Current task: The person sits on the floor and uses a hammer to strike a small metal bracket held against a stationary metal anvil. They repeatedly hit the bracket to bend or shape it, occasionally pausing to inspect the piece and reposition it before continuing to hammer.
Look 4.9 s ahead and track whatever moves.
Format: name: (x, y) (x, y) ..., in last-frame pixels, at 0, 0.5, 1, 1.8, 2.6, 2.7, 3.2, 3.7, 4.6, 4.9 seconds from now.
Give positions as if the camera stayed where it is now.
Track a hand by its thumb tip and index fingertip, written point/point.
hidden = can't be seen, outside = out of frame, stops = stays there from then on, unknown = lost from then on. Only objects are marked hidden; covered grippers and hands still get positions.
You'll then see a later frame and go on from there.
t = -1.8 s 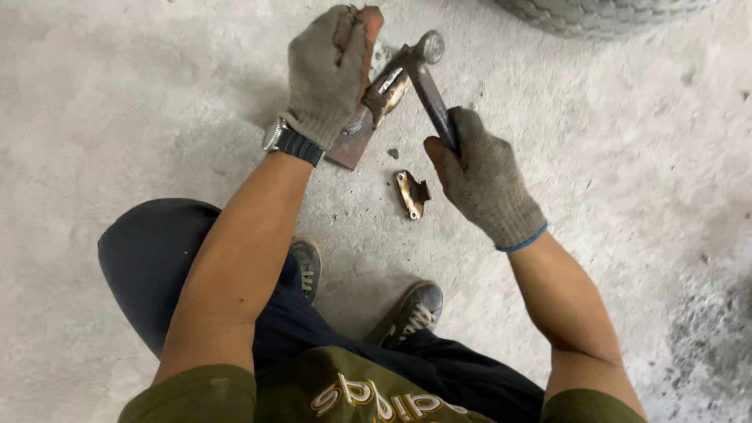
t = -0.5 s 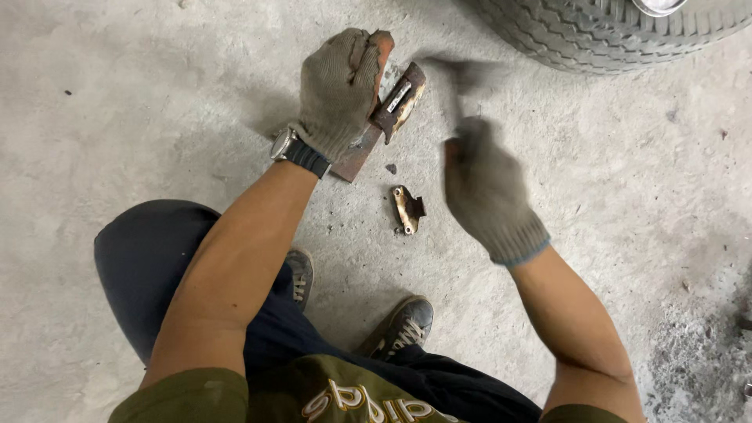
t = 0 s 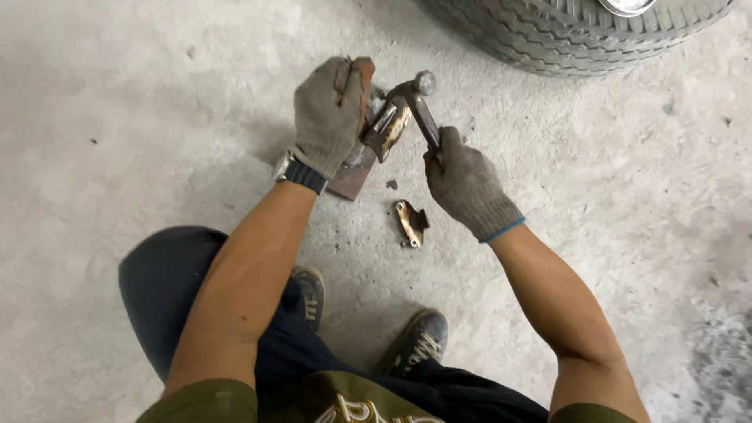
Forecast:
hammer with green handle: (428, 127) (430, 137) (431, 153) (537, 247) stops
rusty hinged bracket with silver plate: (385, 121) (386, 125) (387, 134) (480, 171) (500, 176) (488, 179) (449, 205) (479, 163) (464, 172) (465, 168)
left hand: (359, 65)/(353, 83) (365, 67)/(358, 91) (367, 72)/(360, 89) (472, 190)/(481, 171) (433, 225)/(443, 192) (434, 224)/(448, 202) (443, 207)/(429, 159) (466, 222)/(443, 123) (449, 207)/(454, 129) (443, 185)/(440, 152)
right hand: (425, 152)/(440, 139) (432, 160)/(444, 150) (429, 166)/(441, 160) (531, 163)/(449, 170) (571, 204)/(523, 150) (504, 206)/(502, 156) (464, 224)/(479, 195) (521, 155)/(481, 154) (495, 204)/(492, 149) (507, 160)/(478, 161)

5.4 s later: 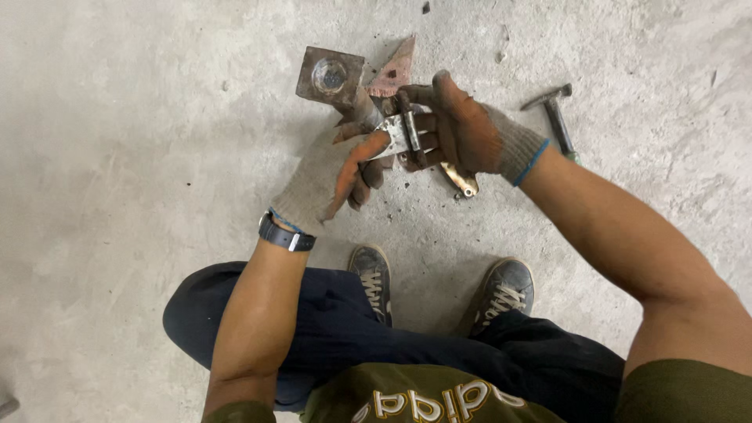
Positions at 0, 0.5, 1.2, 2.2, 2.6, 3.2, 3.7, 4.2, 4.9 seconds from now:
hammer with green handle: (563, 135) (563, 135) (563, 135) (486, 131) (518, 105) (517, 108) (519, 93) (537, 73) (547, 110)
rusty hinged bracket with silver plate: (404, 132) (359, 98) (333, 103) (280, 109) (294, 107) (272, 109) (260, 88) (286, 98) (322, 59)
left hand: (386, 133)/(384, 146) (332, 103)/(348, 105) (296, 93)/(292, 114) (247, 88)/(253, 117) (259, 93)/(262, 101) (243, 86)/(233, 103) (235, 75)/(235, 81) (258, 82)/(256, 81) (311, 52)/(308, 59)
right hand: (438, 75)/(395, 108) (369, 93)/(373, 82) (354, 105)/(362, 84) (487, 161)/(505, 145) (515, 118)/(515, 120) (498, 116)/(501, 128) (496, 108)/(502, 122) (520, 87)/(525, 100) (535, 150)/(576, 150)

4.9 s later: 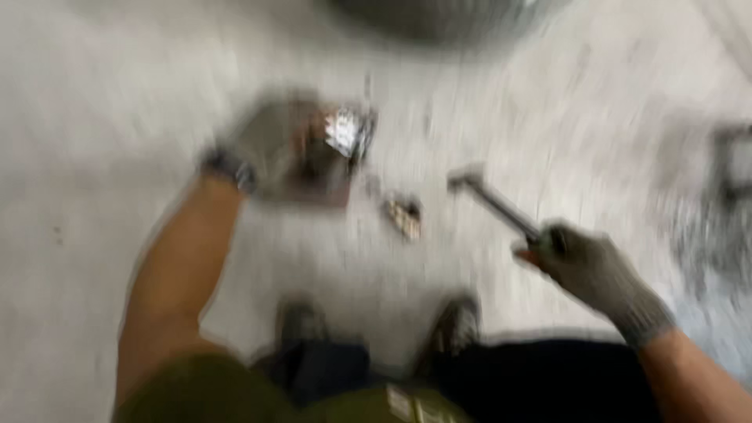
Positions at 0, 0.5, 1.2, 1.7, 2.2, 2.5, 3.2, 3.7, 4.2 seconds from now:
hammer with green handle: (517, 221) (448, 224) (428, 217) (507, 118) (438, 163) (447, 169) (411, 181) (589, 150) (458, 164)
rusty hinged bracket with silver plate: (348, 132) (344, 130) (341, 156) (347, 119) (360, 142) (377, 137) (352, 139) (358, 124) (351, 116)
left hand: (342, 124)/(331, 127) (323, 107)/(315, 113) (324, 127)/(309, 140) (330, 100)/(311, 117) (346, 106)/(328, 125) (359, 111)/(348, 127) (324, 110)/(310, 133) (335, 102)/(316, 122) (327, 95)/(308, 115)
right hand: (515, 252)/(540, 257) (452, 258)/(470, 262) (431, 245)/(443, 257) (465, 200)/(469, 177) (432, 203)/(436, 199) (436, 207)/(439, 205) (414, 216)/(429, 213) (491, 197)/(469, 182) (446, 200)/(456, 204)

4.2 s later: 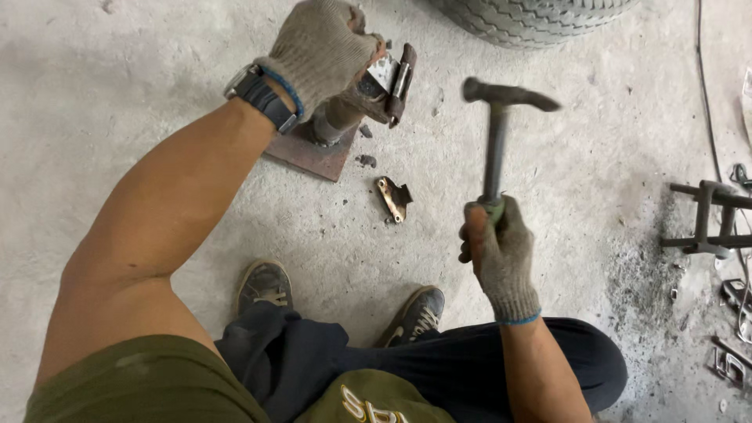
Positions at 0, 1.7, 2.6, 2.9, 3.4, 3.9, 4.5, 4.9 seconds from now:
hammer with green handle: (493, 174) (503, 169) (453, 174) (531, 180) (458, 179) (471, 160) (670, 228) (506, 165)
rusty hinged bracket with silver plate: (392, 78) (410, 99) (413, 102) (408, 112) (416, 108) (406, 90) (408, 99) (408, 104)
left hand: (375, 42)/(346, 57) (407, 66)/(373, 96) (403, 64)/(372, 97) (408, 76)/(376, 104) (424, 71)/(382, 94) (387, 75)/(371, 80) (390, 71)/(366, 80) (397, 84)/(380, 90)
right hand: (472, 206)/(474, 211) (471, 207)/(471, 215) (456, 215)/(461, 216) (499, 205)/(493, 215) (451, 217)/(460, 208) (456, 202)/(457, 195) (601, 244)/(569, 204) (483, 204)/(470, 209)

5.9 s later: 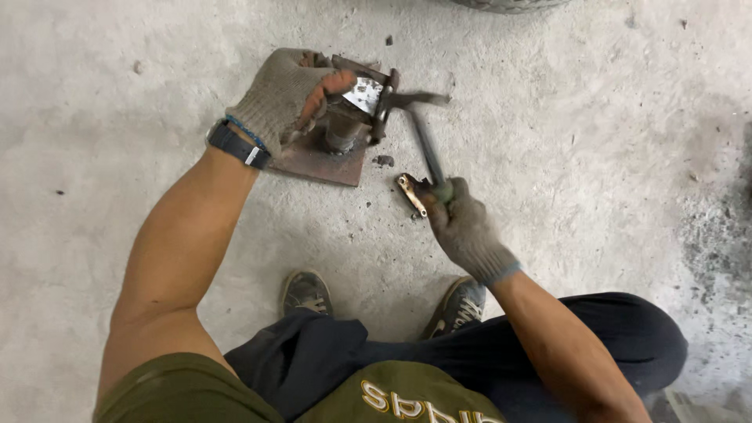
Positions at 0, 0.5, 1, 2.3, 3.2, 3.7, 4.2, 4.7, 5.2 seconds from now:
hammer with green handle: (431, 162) (455, 177) (486, 145) (575, 133) (444, 125) (464, 103) (437, 134) (470, 108) (477, 96)
rusty hinged bracket with silver plate: (372, 100) (386, 125) (443, 181) (441, 114) (374, 84) (364, 83) (377, 80) (379, 70) (388, 83)
left hand: (356, 82)/(342, 93) (384, 75)/(364, 93) (457, 160)/(419, 169) (424, 71)/(414, 96) (352, 50)/(338, 79) (349, 51)/(338, 79) (355, 50)/(340, 79) (352, 44)/(339, 75) (364, 62)/(350, 89)
right hand: (435, 191)/(436, 192) (453, 202)/(448, 221) (469, 188)/(440, 175) (496, 180)/(505, 153) (452, 168)/(469, 130) (471, 150)/(486, 129) (444, 155)/(451, 145) (450, 149)/(458, 150) (459, 127)/(463, 129)

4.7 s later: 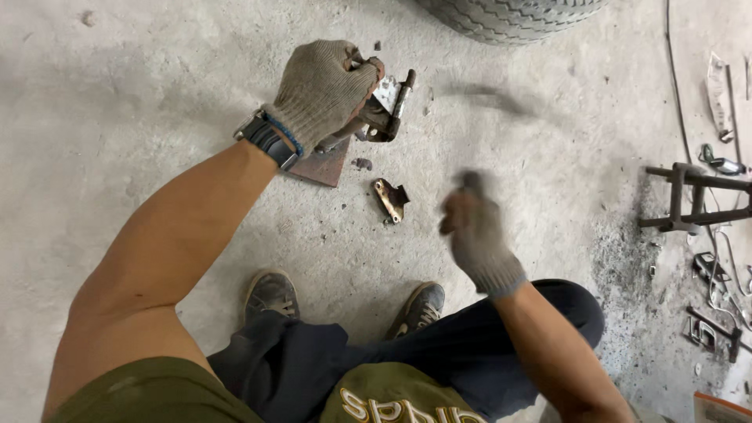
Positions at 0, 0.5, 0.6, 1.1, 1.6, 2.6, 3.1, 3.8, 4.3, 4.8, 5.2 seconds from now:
hammer with green handle: (476, 159) (502, 154) (441, 168) (446, 203) (519, 207) (361, 292) (438, 299) stops
rusty hinged bracket with silver plate: (392, 101) (396, 115) (386, 133) (387, 140) (461, 142) (461, 140) (551, 136) (484, 179) (455, 193) (497, 134) (512, 136)
left hand: (374, 70)/(351, 95) (378, 90)/(357, 110) (379, 89)/(358, 106) (387, 91)/(363, 111) (461, 141)/(427, 141) (436, 74)/(430, 84) (569, 117)/(519, 103) (457, 166)/(445, 148) (448, 188)/(433, 189) (480, 147)/(468, 133) (572, 126)/(580, 55)
right hand: (446, 190)/(446, 191) (475, 175)/(470, 177) (449, 182)/(448, 184) (446, 201)/(448, 205) (501, 226)/(481, 230) (347, 294)/(354, 295) (615, 130)/(544, 98) (535, 141)/(503, 142) (485, 151)/(456, 161) (517, 133)/(496, 142) (559, 141)/(522, 129)

